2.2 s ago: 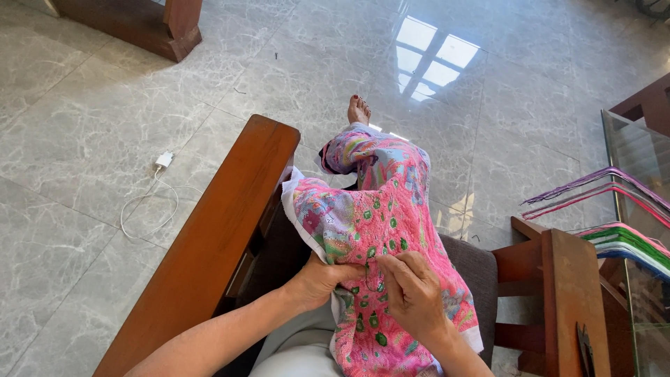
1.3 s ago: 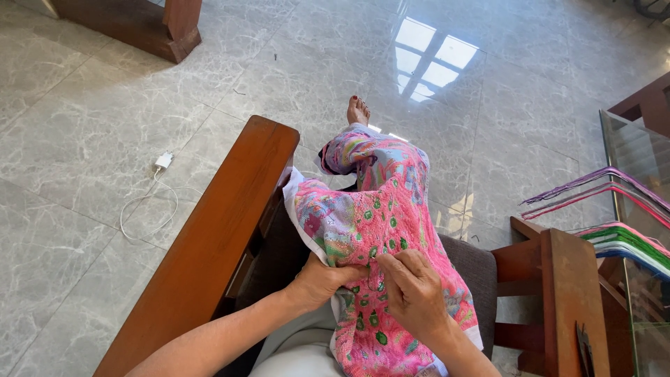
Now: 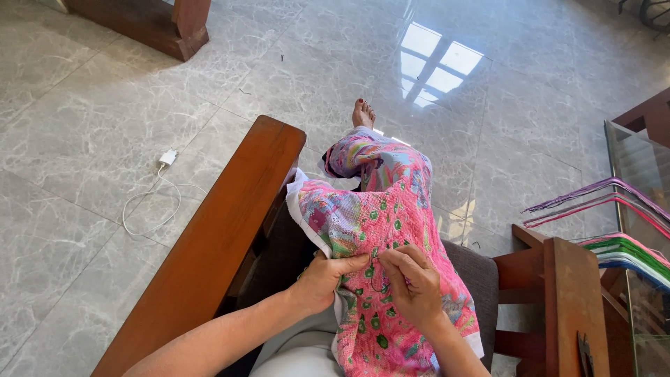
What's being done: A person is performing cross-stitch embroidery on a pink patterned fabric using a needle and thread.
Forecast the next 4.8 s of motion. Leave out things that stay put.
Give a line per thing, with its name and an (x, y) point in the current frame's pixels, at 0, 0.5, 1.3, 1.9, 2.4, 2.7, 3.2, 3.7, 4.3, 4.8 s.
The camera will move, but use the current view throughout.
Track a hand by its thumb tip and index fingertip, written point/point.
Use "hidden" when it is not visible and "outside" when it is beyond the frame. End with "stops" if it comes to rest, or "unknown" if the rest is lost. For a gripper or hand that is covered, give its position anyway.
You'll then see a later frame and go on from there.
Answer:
needle with dark thread: (377, 258) (373, 259) (380, 257) (393, 233) (407, 206) (407, 206) (379, 255) stops
left hand: (367, 258)/(368, 239) (368, 260)/(369, 247) (370, 260)/(366, 237) (377, 272)/(373, 247) (374, 273)/(369, 246) (370, 265)/(366, 236) (368, 258)/(366, 232) stops
right hand: (384, 262)/(382, 252) (379, 259)/(380, 256) (389, 262)/(386, 254) (385, 260)/(372, 257) (433, 186)/(428, 192) (436, 206)/(431, 202) (392, 263)/(385, 250) (393, 264)/(384, 253) (398, 261)/(380, 254) (387, 252)/(379, 249)

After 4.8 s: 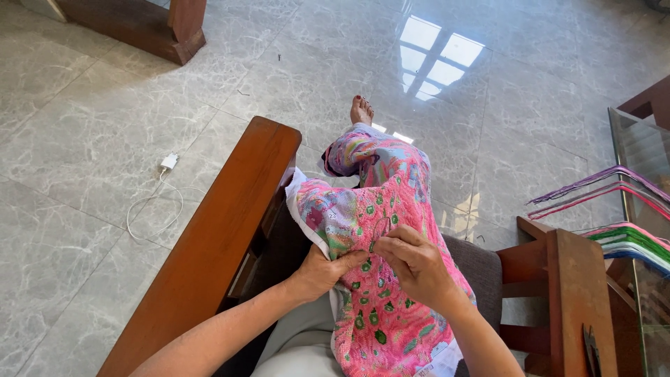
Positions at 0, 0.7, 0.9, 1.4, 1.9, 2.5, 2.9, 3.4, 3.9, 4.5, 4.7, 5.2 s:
left hand: (368, 255)/(368, 233) (371, 255)/(368, 235) (372, 263)/(369, 240) (377, 275)/(371, 253) (368, 273)/(364, 246) (369, 273)/(369, 249) (371, 274)/(373, 250) (368, 264)/(365, 240) (363, 257)/(364, 237) (366, 261)/(365, 242) (370, 268)/(365, 246) (373, 271)/(366, 243)
right hand: (381, 250)/(373, 246) (381, 251)/(374, 251) (385, 251)/(381, 254) (371, 272)/(373, 271) (383, 357)/(387, 367) (384, 269)/(381, 257) (390, 268)/(381, 256) (386, 267)/(380, 257) (378, 266)/(376, 255) (375, 261)/(379, 260) (381, 259)/(382, 262) (372, 260)/(371, 249)

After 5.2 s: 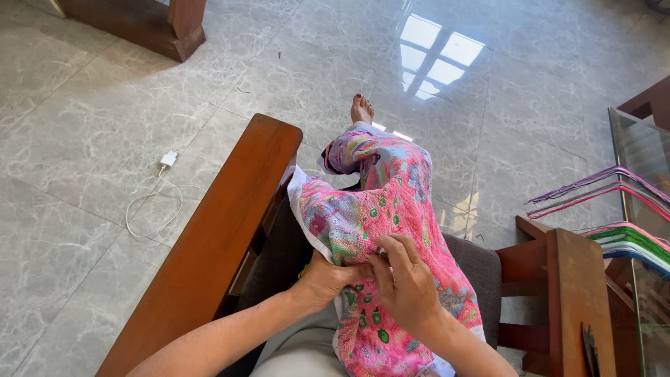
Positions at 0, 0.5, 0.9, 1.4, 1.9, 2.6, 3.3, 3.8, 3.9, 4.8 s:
needle with dark thread: (377, 252) (401, 213) (393, 237) (378, 250) (377, 251) (376, 248) (376, 250) (376, 257) (385, 250) (380, 264)
left hand: (375, 269)/(368, 241) (373, 272)/(368, 238) (365, 255)/(362, 229) (366, 255)/(363, 232) (368, 255)/(365, 229) (366, 254)/(366, 234) (369, 254)/(368, 234) (375, 258)/(370, 233) (373, 258)/(368, 235) (369, 268)/(362, 244)
right hand: (375, 257)/(374, 247) (427, 188)/(425, 195) (408, 233)/(399, 235) (389, 256)/(383, 245) (391, 258)/(381, 247) (385, 248)/(378, 246) (386, 251)/(380, 244) (385, 252)/(383, 250) (389, 248)/(387, 249) (372, 308)/(369, 320)

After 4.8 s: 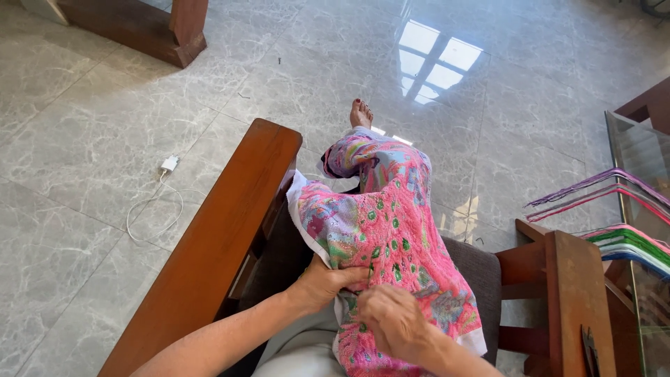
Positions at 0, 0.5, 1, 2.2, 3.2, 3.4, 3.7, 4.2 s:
needle with dark thread: (379, 266) (376, 274) (377, 262) (369, 257) (366, 260) (376, 248) (392, 229) (390, 241)
left hand: (368, 270)/(361, 247) (368, 273)/(367, 248) (369, 273)/(370, 249) (362, 254)/(364, 243) (373, 271)/(371, 245) (375, 272)/(372, 245) (371, 272)/(367, 242) (368, 259)/(366, 234)
right hand: (370, 310)/(368, 322) (386, 281)/(381, 279) (384, 267)/(381, 257) (375, 265)/(375, 255) (377, 260)/(375, 251) (375, 254)/(372, 251) (413, 207)/(410, 211) (406, 248)/(396, 247)

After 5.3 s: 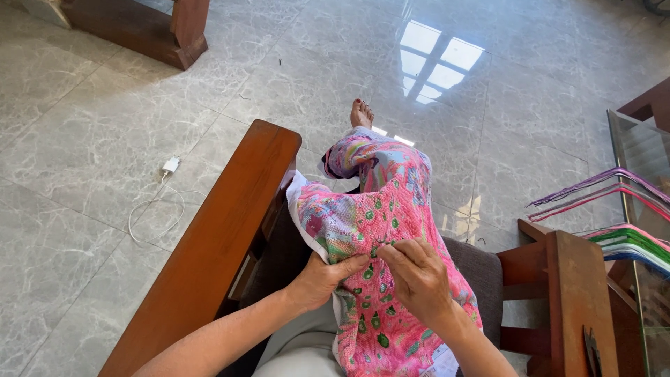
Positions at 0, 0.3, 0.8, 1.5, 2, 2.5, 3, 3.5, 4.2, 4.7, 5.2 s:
left hand: (366, 258)/(368, 233) (367, 258)/(367, 239) (367, 258)/(367, 238) (375, 274)/(372, 248) (368, 267)/(367, 242) (369, 261)/(369, 243) (369, 263)/(370, 244) (370, 264)/(370, 242) (357, 251)/(362, 246) (361, 251)/(365, 244) (362, 252)/(368, 246)
right hand: (390, 257)/(380, 249) (388, 254)/(378, 249) (382, 256)/(379, 250) (373, 266)/(371, 264) (353, 346)/(353, 347) (386, 267)/(385, 254) (385, 266)/(382, 253) (384, 261)/(380, 256) (374, 262)/(372, 249) stops

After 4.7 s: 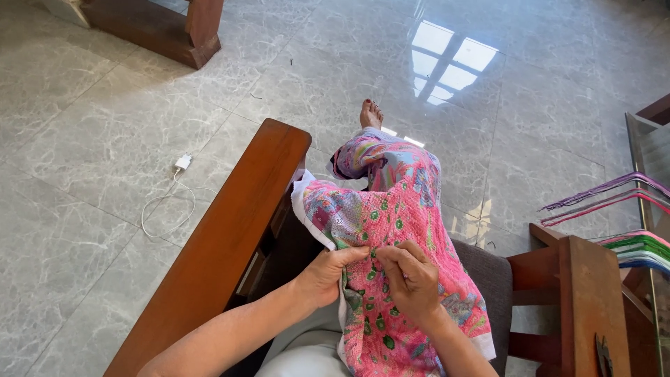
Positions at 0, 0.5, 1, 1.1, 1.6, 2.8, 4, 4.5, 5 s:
left hand: (369, 250)/(373, 243) (370, 251)/(376, 245) (376, 259)/(375, 237) (377, 264)/(375, 242) (381, 266)/(378, 242) (373, 253)/(374, 233) (374, 252)/(376, 231) (381, 267)/(379, 242) (380, 271)/(375, 248)
right hand: (383, 258)/(379, 249) (384, 257)/(380, 252) (389, 256)/(390, 255) (390, 255)/(389, 257) (378, 250)/(375, 251) (397, 257)/(389, 245) (393, 252)/(385, 247) (391, 259)/(390, 249) (379, 299)/(378, 307)

